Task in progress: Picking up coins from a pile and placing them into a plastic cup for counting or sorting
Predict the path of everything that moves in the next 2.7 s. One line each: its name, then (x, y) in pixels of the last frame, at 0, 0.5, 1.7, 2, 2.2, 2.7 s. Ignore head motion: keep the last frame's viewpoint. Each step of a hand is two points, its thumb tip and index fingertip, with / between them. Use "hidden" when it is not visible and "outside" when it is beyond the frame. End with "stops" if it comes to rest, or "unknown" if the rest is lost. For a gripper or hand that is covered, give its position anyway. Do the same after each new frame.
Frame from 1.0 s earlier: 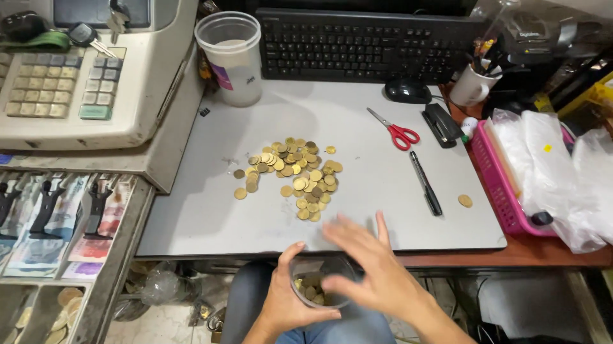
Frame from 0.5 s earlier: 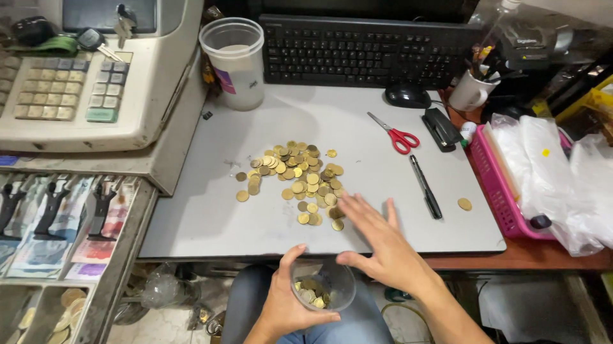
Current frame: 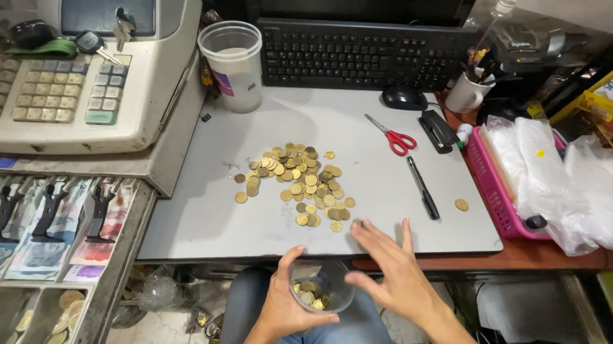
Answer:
gold coin: (350, 203) (350, 203) (356, 241) (357, 250) (365, 248) hidden
gold coin: (336, 226) (324, 244) hidden hidden hidden hidden
left hand: (336, 320)/(301, 249) (336, 314)/(301, 250) (337, 320)/(301, 249) (332, 319)/(294, 248) (335, 295)/(296, 245) (341, 319)/(295, 245)
right hand: (345, 281)/(351, 231) (326, 312)/(320, 261) (335, 268)/(347, 207) (368, 258)/(359, 256) (448, 213)/(448, 208) (426, 236)/(402, 231)

